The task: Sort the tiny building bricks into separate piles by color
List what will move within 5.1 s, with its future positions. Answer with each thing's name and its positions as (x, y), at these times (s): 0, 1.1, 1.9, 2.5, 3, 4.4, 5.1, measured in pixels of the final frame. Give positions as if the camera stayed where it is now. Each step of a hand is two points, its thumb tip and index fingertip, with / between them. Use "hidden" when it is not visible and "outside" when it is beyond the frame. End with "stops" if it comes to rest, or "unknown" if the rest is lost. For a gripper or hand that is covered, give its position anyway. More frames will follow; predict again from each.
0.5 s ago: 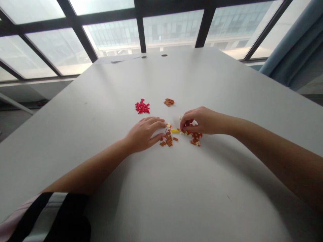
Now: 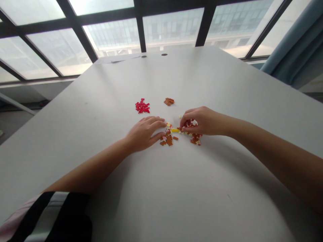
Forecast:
small brown brick: hidden hidden hidden (166, 129) (166, 126) (174, 102) hidden
left hand: (164, 133)/(167, 128) (169, 142)/(170, 139) (171, 141)/(170, 141) (164, 128)/(164, 129) (162, 127)/(163, 127) (163, 138)/(165, 136) (167, 135)/(167, 130)
right hand: (184, 128)/(182, 131) (184, 130)/(181, 134) (182, 128)/(177, 132) (178, 126)/(173, 127) (170, 129)/(166, 129) (176, 103)/(172, 104) (179, 124)/(175, 127)

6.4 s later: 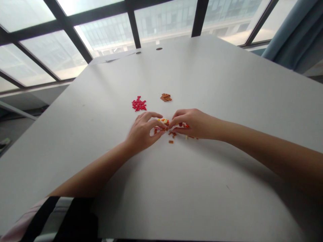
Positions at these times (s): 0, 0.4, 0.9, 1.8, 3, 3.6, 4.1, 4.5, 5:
small brown brick: hidden hidden hidden (166, 128) (160, 118) (160, 120) (169, 98) hidden hidden
left hand: (163, 129)/(165, 128) (162, 129)/(163, 128) (164, 130)/(162, 130) (166, 129)/(163, 130) (160, 118)/(159, 118) (160, 119)/(158, 119) (156, 117)/(155, 118) (152, 116)/(152, 115) (151, 116)/(151, 116)
right hand: (174, 130)/(168, 131) (175, 134)/(173, 134) (181, 132)/(178, 135) (178, 107)/(179, 108) (168, 114)/(167, 116) (161, 122)/(162, 124) (171, 97)/(170, 97) (170, 111)/(167, 112) (173, 124)/(171, 128)

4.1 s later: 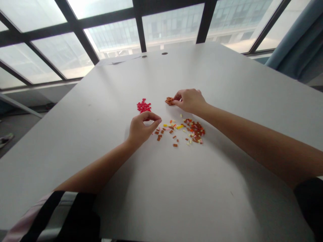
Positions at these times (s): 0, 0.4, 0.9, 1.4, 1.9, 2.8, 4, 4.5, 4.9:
long yellow brick: (180, 127) (180, 127) (181, 126) hidden hidden hidden (189, 127) stops
right hand: (175, 101)/(174, 101) (174, 114)/(171, 115) (176, 127)/(174, 131) (182, 125)/(176, 126) (182, 124)/(175, 126) (181, 124)/(176, 127) (175, 95)/(174, 95) (173, 130)/(169, 131) (165, 137)/(157, 135)

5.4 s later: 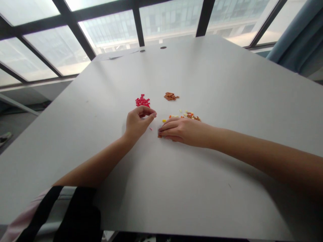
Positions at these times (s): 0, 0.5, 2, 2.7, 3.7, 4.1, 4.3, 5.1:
bunch of brown bricks: (160, 133) (175, 127) (177, 124) (172, 90) (170, 97) stops
right hand: (165, 137)/(158, 141) (179, 129)/(172, 132) (181, 125)/(177, 129) (172, 91)/(169, 90) (179, 89)/(172, 90) (179, 96)/(171, 94) (178, 94)/(169, 92) (175, 136)/(174, 139)

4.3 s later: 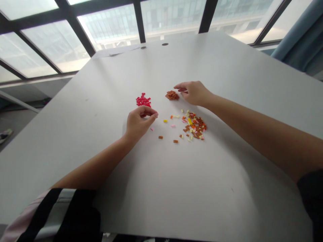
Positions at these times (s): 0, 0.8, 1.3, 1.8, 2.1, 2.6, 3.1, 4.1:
flat brown brick: (176, 141) (176, 140) (181, 109) (184, 97) hidden hidden hidden hidden
flat brown brick: (160, 137) (160, 137) (163, 137) (165, 129) (167, 114) (172, 107) hidden hidden
left hand: (156, 114)/(156, 114) (157, 115)/(156, 115) (164, 140)/(162, 133) (165, 128)/(163, 128) (165, 113)/(164, 114) (170, 107)/(170, 109) (170, 127)/(170, 129) (176, 132)/(176, 133)
right hand: (180, 94)/(171, 91) (177, 137)/(176, 140) (183, 109)/(181, 110) (188, 99)/(182, 99) (190, 106)/(185, 107) (187, 111)/(185, 111) (184, 131)/(182, 129) (187, 127)/(185, 128)

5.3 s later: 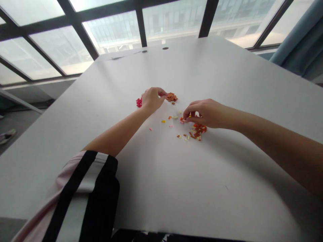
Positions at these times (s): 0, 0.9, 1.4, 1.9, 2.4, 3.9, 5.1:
left hand: (164, 95)/(167, 96) (160, 101)/(165, 102) (159, 102)/(164, 101) (158, 108)/(162, 109) stops
right hand: (188, 118)/(184, 122) (179, 102)/(174, 103) (186, 95)/(179, 95) (191, 118)/(186, 121) (187, 119)/(183, 121) (195, 112)/(192, 115) (185, 118)/(185, 119)

